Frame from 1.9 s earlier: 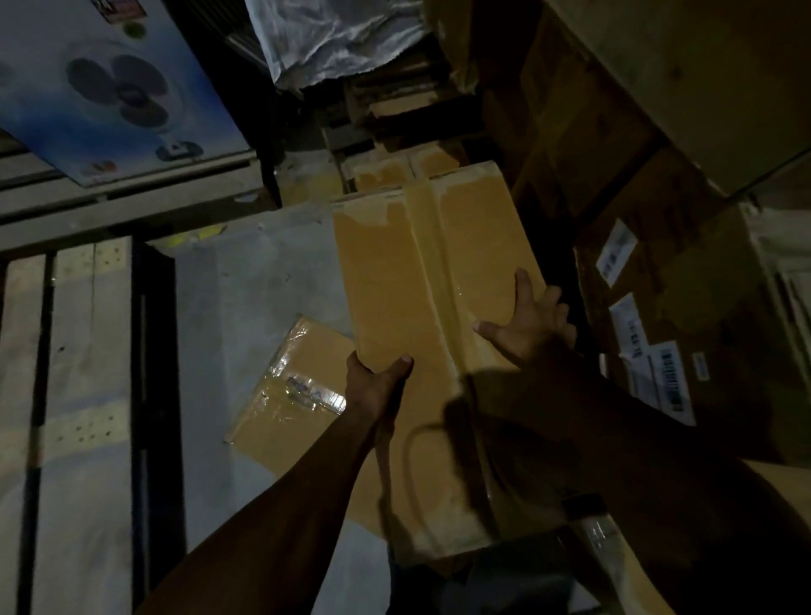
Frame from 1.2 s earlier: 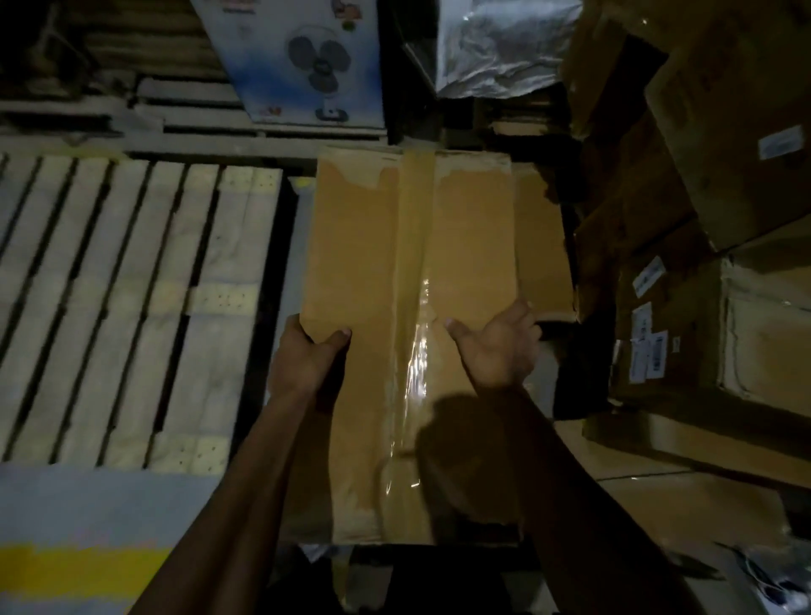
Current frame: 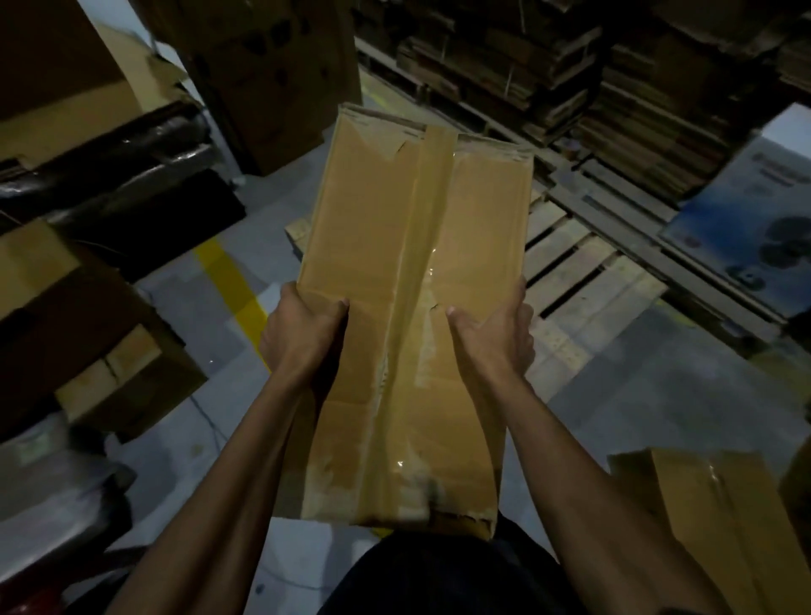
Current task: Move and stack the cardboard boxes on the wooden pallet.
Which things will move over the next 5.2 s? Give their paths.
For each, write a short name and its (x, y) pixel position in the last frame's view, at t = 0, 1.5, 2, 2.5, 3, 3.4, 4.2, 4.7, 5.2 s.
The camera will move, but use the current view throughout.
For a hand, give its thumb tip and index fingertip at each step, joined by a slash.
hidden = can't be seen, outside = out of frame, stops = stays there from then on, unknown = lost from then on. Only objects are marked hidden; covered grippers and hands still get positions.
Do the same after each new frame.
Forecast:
cardboard box with wide brown tape: (408, 323) (403, 191) (417, 218) (439, 217) (450, 200) (453, 195) (469, 171) (467, 171) (463, 173)
left hand: (345, 294)/(312, 292) (318, 39)/(317, 47) (379, 102)/(373, 100) (407, 142)/(402, 127) (382, 170)/(382, 152) (365, 180)/(373, 158) (387, 150)/(393, 133) (382, 150)/(389, 133) (377, 153)/(377, 140)
right hand: (451, 300)/(526, 274) (365, 70)/(407, 66) (416, 121)/(448, 117) (436, 155)/(462, 150) (402, 178)/(429, 175) (391, 194)/(422, 183) (410, 167)/(436, 159) (406, 166)/(432, 159) (410, 170)/(429, 162)

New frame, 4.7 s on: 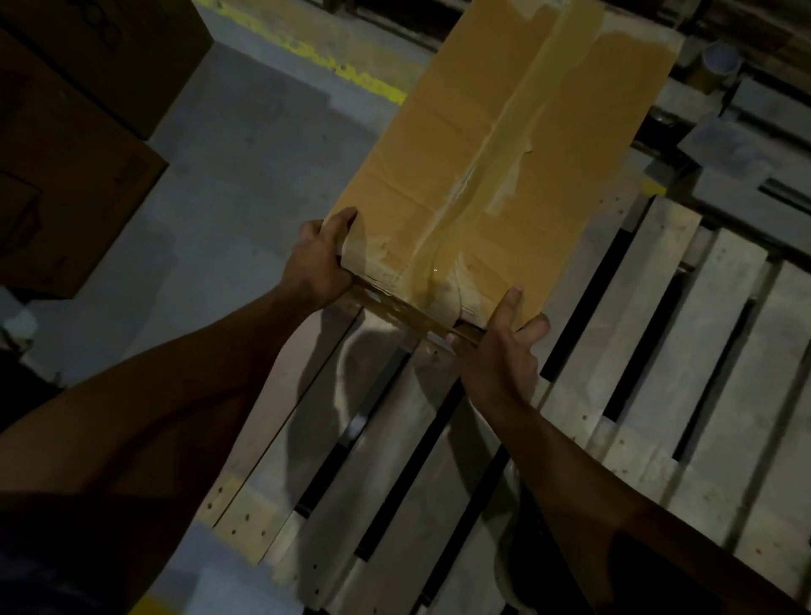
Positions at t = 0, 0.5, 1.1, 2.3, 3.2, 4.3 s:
left hand: (347, 273)/(347, 208) (342, 310)/(325, 256) outside unknown
right hand: (449, 334)/(520, 286) (473, 358)/(518, 306) unknown

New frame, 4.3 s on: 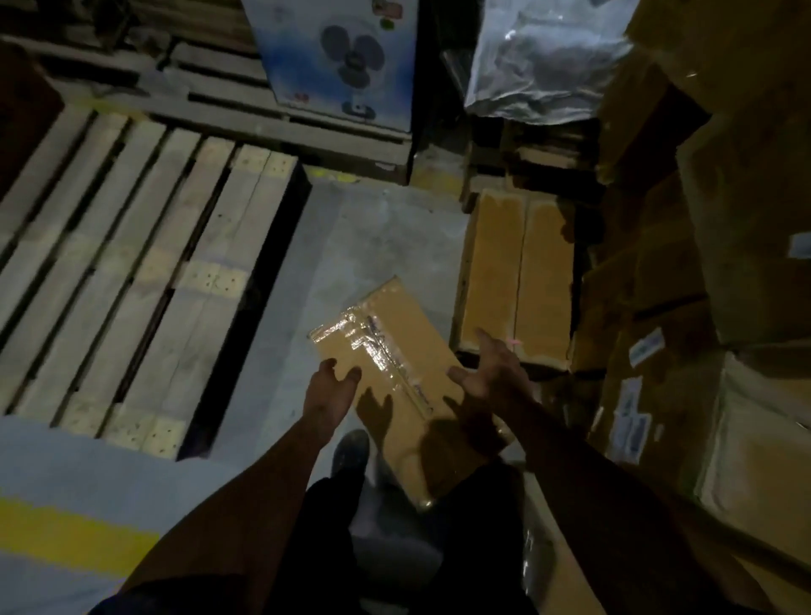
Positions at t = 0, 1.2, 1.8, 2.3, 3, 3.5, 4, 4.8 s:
cardboard box with Flipkart tape: (408, 387) (405, 387) (333, 379) (149, 388) outside outside outside outside
left hand: (358, 365)/(333, 358) (368, 394)/(354, 396) (238, 388)/(188, 391) outside outside outside outside outside
right hand: (446, 364)/(478, 328) (415, 368)/(434, 329) (335, 356)/(375, 285) (34, 369)/(111, 251) outside outside outside outside

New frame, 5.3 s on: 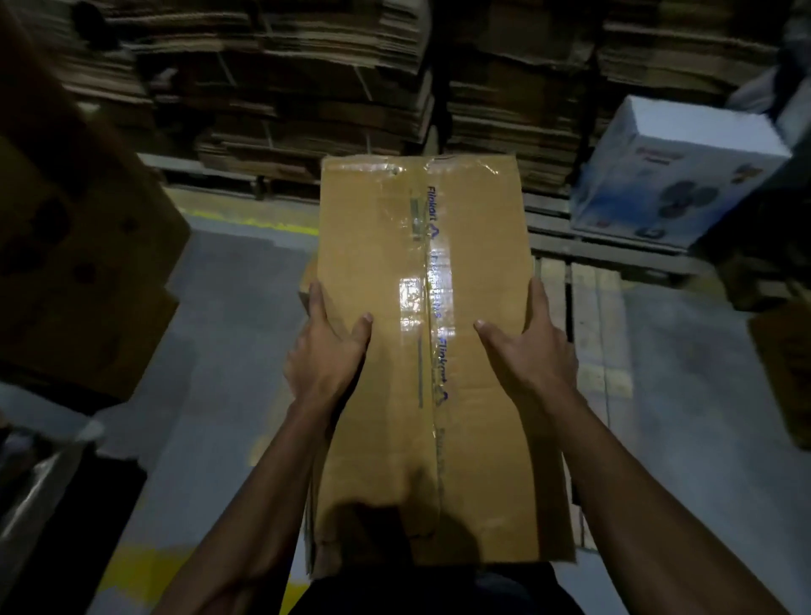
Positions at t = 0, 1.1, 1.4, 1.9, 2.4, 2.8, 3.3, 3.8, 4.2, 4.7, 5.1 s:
cardboard box with Flipkart tape: (428, 355) (469, 331) (465, 327) (447, 294) (449, 287) (452, 292) (450, 268) (451, 267) (451, 264) stops
left hand: (363, 312)/(307, 280) (442, 275)/(405, 260) (443, 282)/(419, 279) (433, 270)/(411, 266) (403, 308)/(388, 286) (400, 312)/(388, 288) (400, 315)/(389, 290) (399, 309)/(392, 293) (399, 301)/(393, 287) (400, 295)/(394, 281) (401, 296)/(397, 281)
right hand: (481, 316)/(541, 276) (512, 287)/(548, 274) (502, 290)/(532, 282) (482, 278)/(501, 267) (438, 337)/(450, 326) (432, 371)/(434, 340) (430, 330)/(429, 308) (430, 316)/(430, 296) (430, 310)/(430, 290) (431, 304)/(431, 284) (431, 311)/(435, 291)

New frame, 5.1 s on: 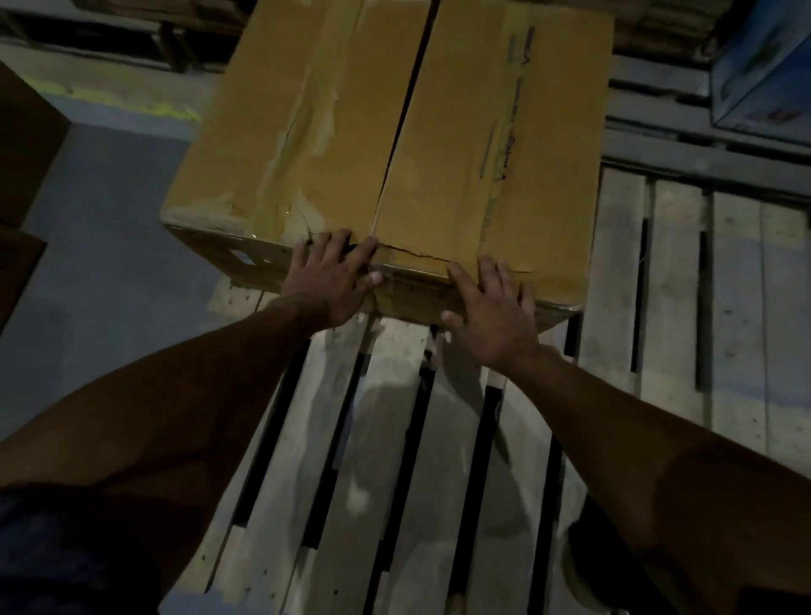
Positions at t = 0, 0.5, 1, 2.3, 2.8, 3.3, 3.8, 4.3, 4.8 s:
left hand: (376, 268)/(370, 229) (262, 462)/(244, 411) unknown
right hand: (444, 306)/(456, 256) (438, 522)/(473, 452) unknown

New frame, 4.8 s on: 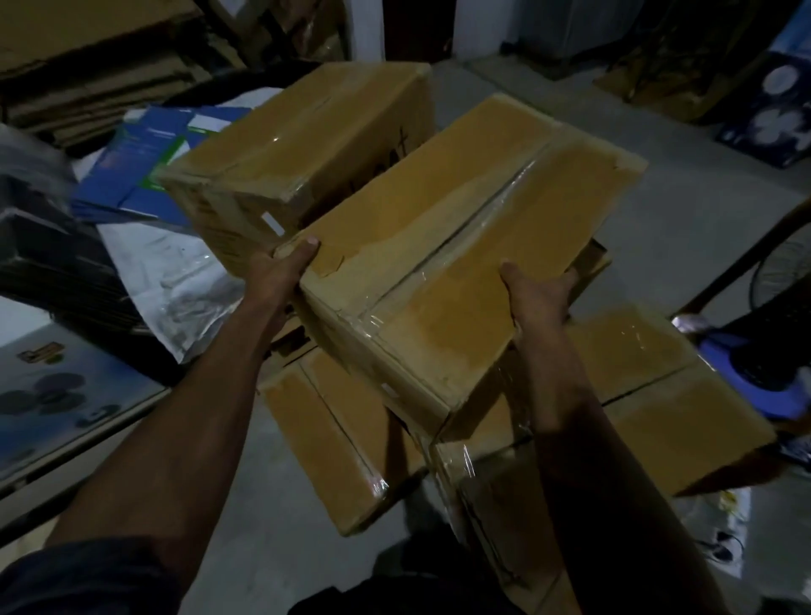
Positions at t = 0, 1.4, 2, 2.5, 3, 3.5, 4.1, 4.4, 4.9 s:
worn cardboard box with clear tape: (456, 254) (449, 300) (387, 394) (211, 564) outside outside outside outside outside
left hand: (318, 236)/(303, 244) (399, 279)/(338, 231) (215, 563)/(158, 474) outside outside outside outside outside outside
right hand: (507, 261)/(574, 272) (489, 318)/(564, 284) outside/(484, 522) outside outside outside outside outside outside

